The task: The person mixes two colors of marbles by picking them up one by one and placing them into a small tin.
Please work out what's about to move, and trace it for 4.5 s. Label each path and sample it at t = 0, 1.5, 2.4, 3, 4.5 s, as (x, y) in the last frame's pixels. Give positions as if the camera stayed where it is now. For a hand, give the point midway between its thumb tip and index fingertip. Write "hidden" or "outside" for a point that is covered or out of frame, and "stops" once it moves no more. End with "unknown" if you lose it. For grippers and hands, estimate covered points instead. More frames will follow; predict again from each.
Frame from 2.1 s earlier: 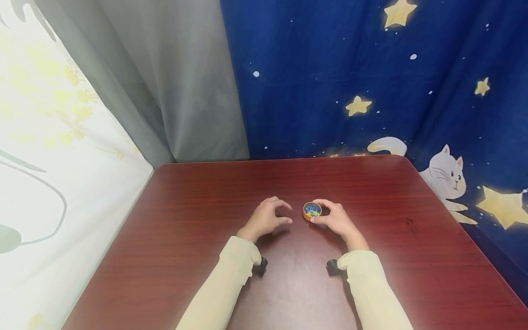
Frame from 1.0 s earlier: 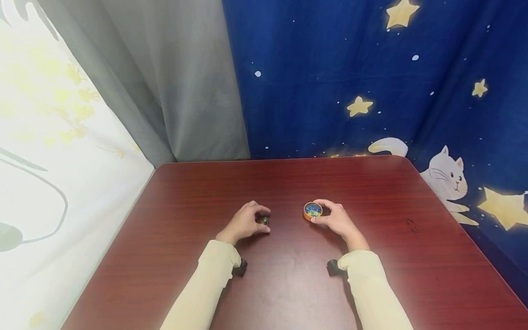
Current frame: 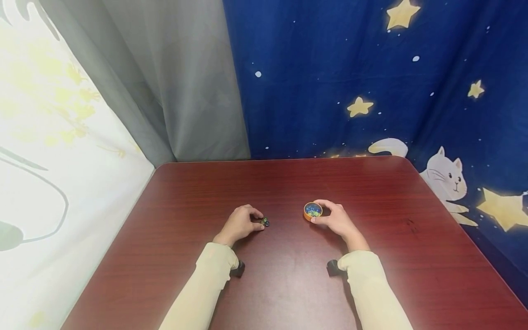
green glass marble: (261, 221) (262, 221) (261, 217) (270, 214) (287, 212)
left hand: (258, 224) (257, 225) (258, 219) (266, 215) (283, 214)

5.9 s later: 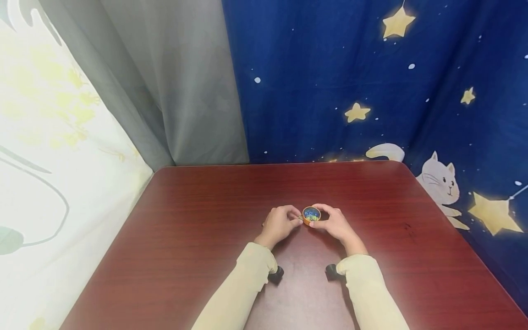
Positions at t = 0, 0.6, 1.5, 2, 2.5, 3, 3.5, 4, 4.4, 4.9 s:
left hand: (297, 219) (303, 219) (304, 221) (298, 218) (291, 217) (283, 217) (278, 219) (272, 225) (268, 229) (262, 230)

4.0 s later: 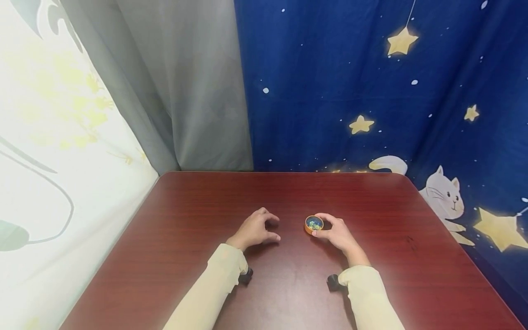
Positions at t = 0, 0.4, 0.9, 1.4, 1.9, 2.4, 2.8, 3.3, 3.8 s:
green glass marble: (267, 231) (267, 231) (267, 231) (267, 231) (266, 231) (265, 231) (266, 229) (266, 226) (272, 221)
left hand: (275, 232) (271, 235) (265, 236) (263, 234) (263, 234) (263, 232) (264, 231) (263, 227) (271, 222)

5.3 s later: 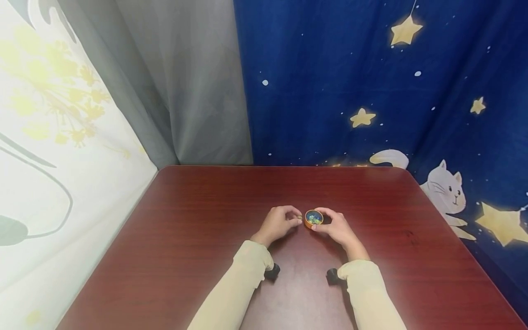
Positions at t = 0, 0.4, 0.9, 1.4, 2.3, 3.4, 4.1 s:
green glass marble: (299, 218) (307, 219) (309, 219) (310, 219) hidden hidden hidden
left hand: (297, 220) (304, 220) (304, 220) (305, 220) (296, 217) (272, 229) (267, 233)

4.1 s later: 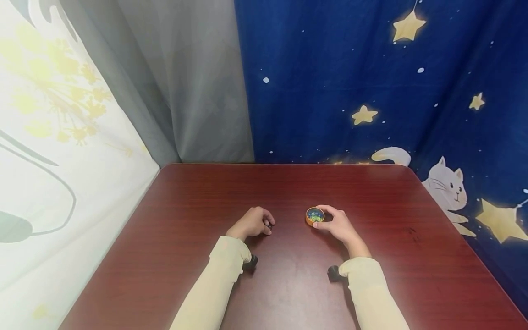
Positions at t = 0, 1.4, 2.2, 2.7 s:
blue glass marble: (271, 226) (293, 221) (304, 216) (309, 215)
left hand: (268, 230) (289, 223) (300, 218) (305, 217)

